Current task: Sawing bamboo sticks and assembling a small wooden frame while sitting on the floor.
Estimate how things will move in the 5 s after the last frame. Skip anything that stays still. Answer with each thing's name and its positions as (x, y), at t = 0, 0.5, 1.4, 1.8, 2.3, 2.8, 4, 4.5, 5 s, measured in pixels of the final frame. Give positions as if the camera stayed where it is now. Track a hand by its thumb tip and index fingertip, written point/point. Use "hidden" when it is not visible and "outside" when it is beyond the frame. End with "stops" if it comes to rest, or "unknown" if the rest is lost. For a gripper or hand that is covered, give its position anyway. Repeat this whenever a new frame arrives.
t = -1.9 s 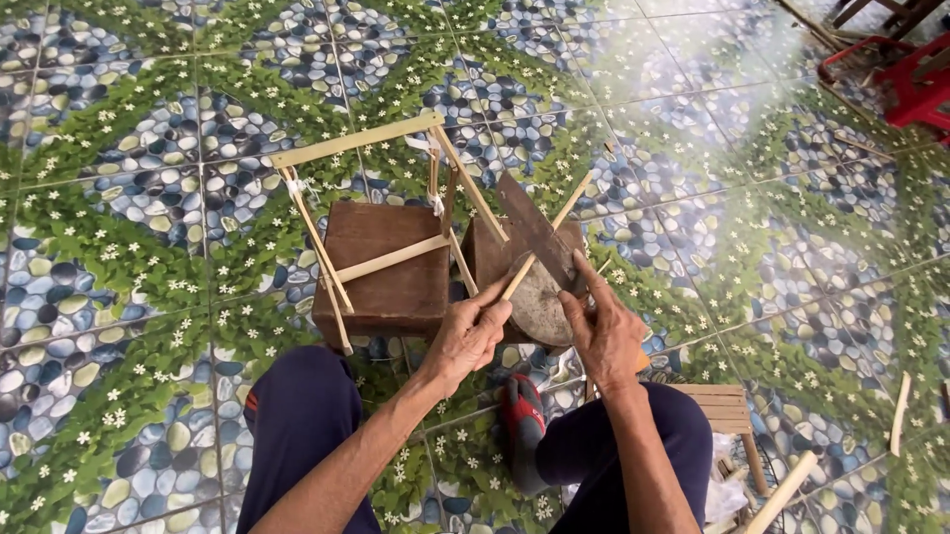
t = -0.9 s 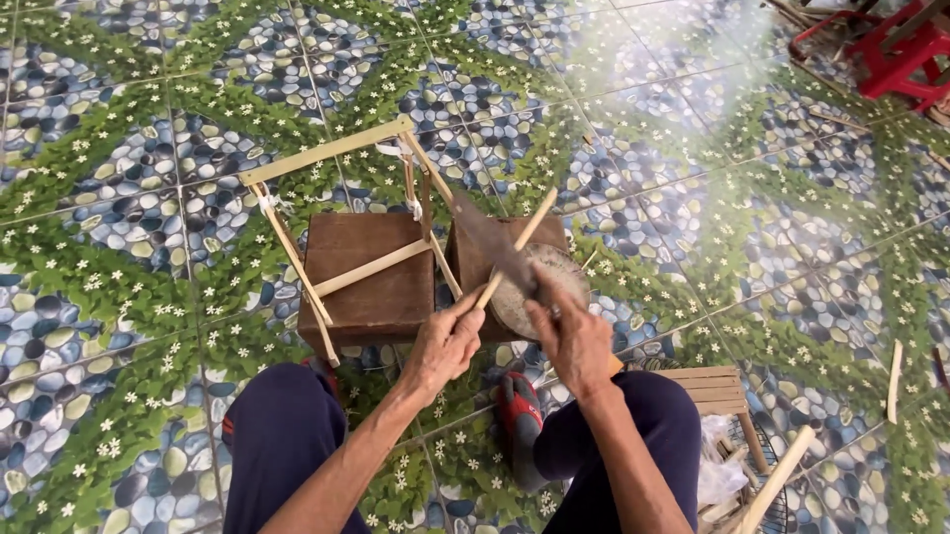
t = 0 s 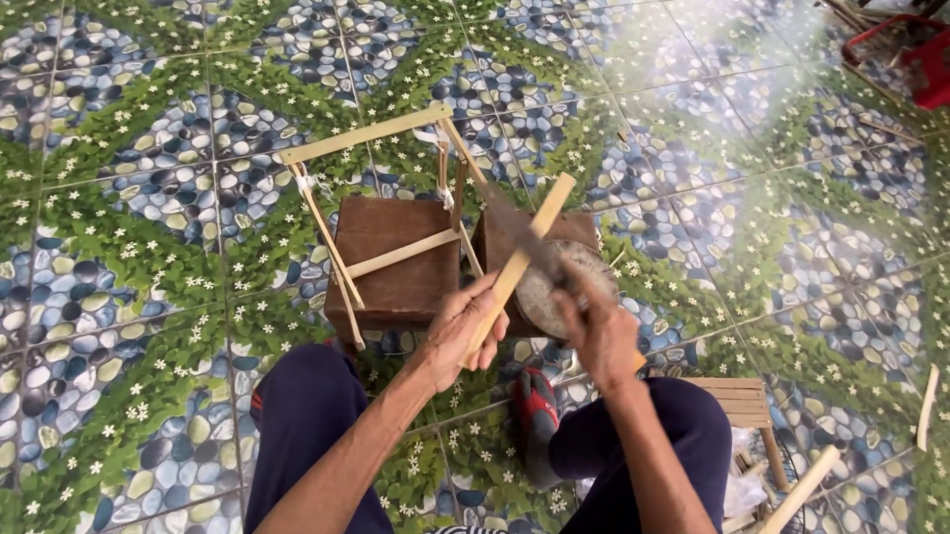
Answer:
flat bamboo strip: (518, 267) (527, 276) (517, 242) (459, 218) (529, 215) (537, 242) (507, 260) (505, 261) (529, 257)
knife with orange handle: (552, 267) (572, 254) (644, 264) (571, 276) (512, 285) (548, 264) (563, 247) (572, 257) (558, 261)
left hand: (492, 292)/(508, 276) (496, 300)/(512, 284) (413, 256)/(484, 222) (502, 276)/(521, 264) (488, 286)/(488, 260) (495, 296)/(496, 293) (485, 281)/(498, 263) (494, 292)/(507, 283) (494, 299)/(490, 272)
right hand: (550, 298)/(559, 260) (571, 279)/(578, 247) (623, 263)/(616, 273) (543, 299)/(533, 312) (516, 315)/(525, 270) (548, 290)/(557, 249) (565, 274)/(574, 238) (560, 282)/(586, 258) (562, 301)/(572, 274)

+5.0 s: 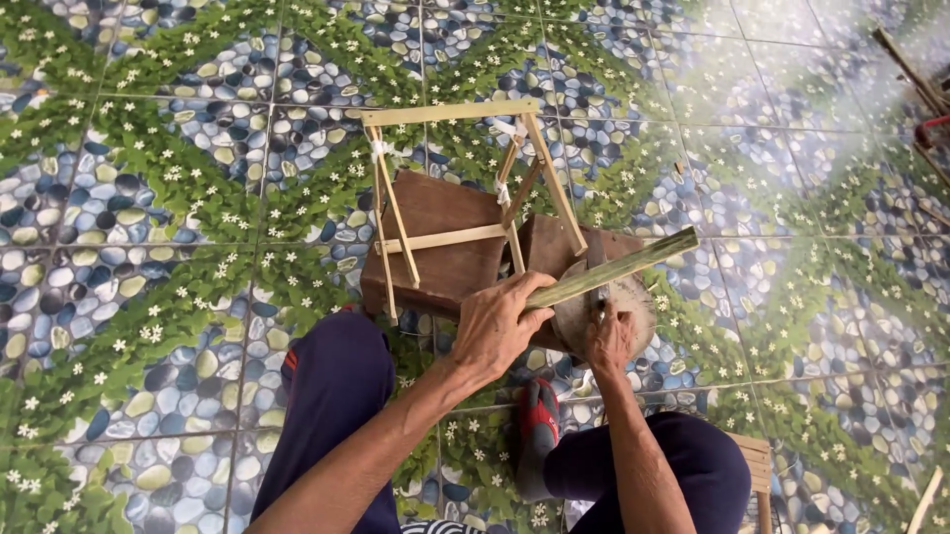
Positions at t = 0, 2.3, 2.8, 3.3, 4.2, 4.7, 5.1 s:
flat bamboo strip: (598, 276) (589, 266) (569, 268) (586, 278) (522, 211) (488, 187) (465, 198)
knife with orange handle: (598, 285) hidden hidden hidden (613, 308) stops
right hand: (593, 325)/(609, 301) (571, 267)/(566, 260) (546, 273)/(544, 266) (576, 297)/(586, 289) (499, 219)/(499, 219) (468, 197)/(466, 196) (445, 206)/(447, 203)

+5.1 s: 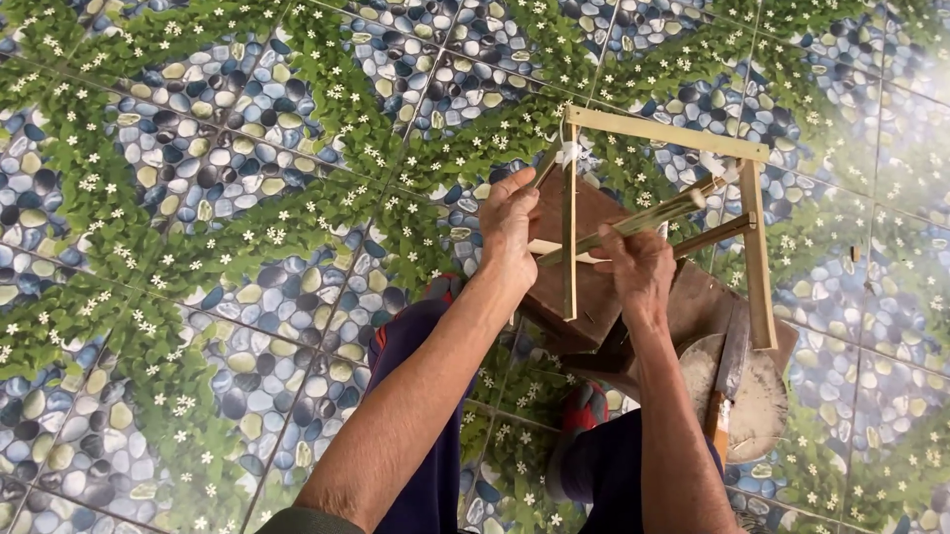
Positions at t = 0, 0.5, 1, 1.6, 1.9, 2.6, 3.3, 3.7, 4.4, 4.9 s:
flat bamboo strip: (629, 225) (584, 229) (582, 218) (582, 215) (581, 216) (588, 212) (577, 203) (583, 204) (576, 193) (574, 184)
left hand: (532, 191)/(527, 174) (542, 228)/(535, 203) (577, 243)/(561, 213) (567, 240)/(551, 210) (556, 235)/(547, 203) (575, 242)/(559, 210) (567, 223)/(555, 196) (572, 223)/(553, 198) (571, 220)/(553, 197) (566, 210)/(555, 193)
right hand: (606, 226)/(606, 222) (571, 237)/(573, 233) (574, 235)/(583, 238) (565, 234)/(580, 239) (571, 233)/(580, 232) (575, 230)/(583, 205) (568, 235)/(575, 209) (568, 227)/(580, 219) (562, 222)/(567, 212) (563, 211)/(565, 202)

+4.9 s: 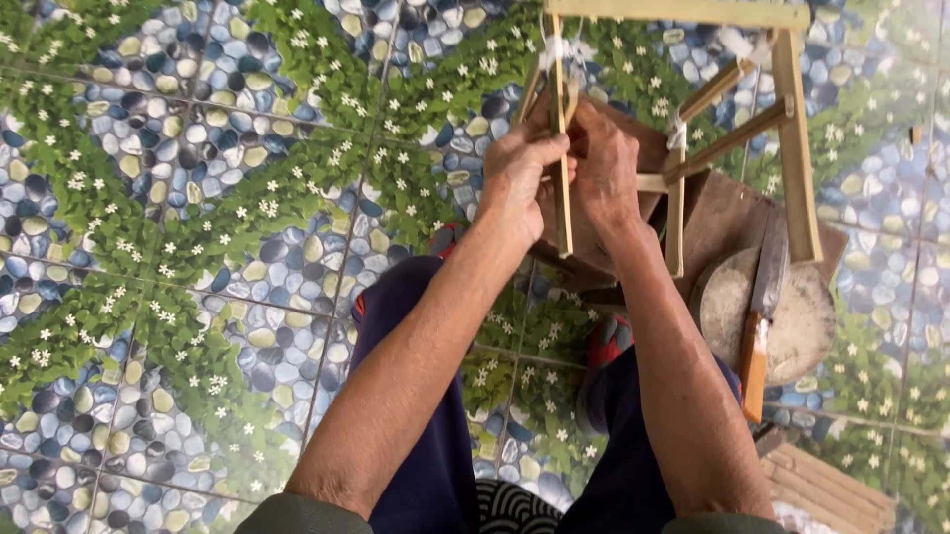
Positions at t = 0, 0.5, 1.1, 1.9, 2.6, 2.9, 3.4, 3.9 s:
flat bamboo strip: (570, 107) (566, 110) (570, 105) (574, 128) (604, 166) (598, 176) (797, 151) (671, 132)
left hand: (562, 140)/(551, 120) (558, 136)/(552, 113) (564, 133)/(559, 112) (565, 146)/(550, 123) (559, 151)/(546, 129) (556, 152)/(543, 128) (559, 153)/(548, 126) (522, 117)/(530, 129)
right hand: (560, 142)/(561, 130) (560, 130)/(552, 110) (565, 127)/(556, 88) (566, 130)/(567, 128) (600, 135)/(610, 148) (602, 135)/(608, 162) (887, 125)/(837, 126) (758, 110)/(749, 111)

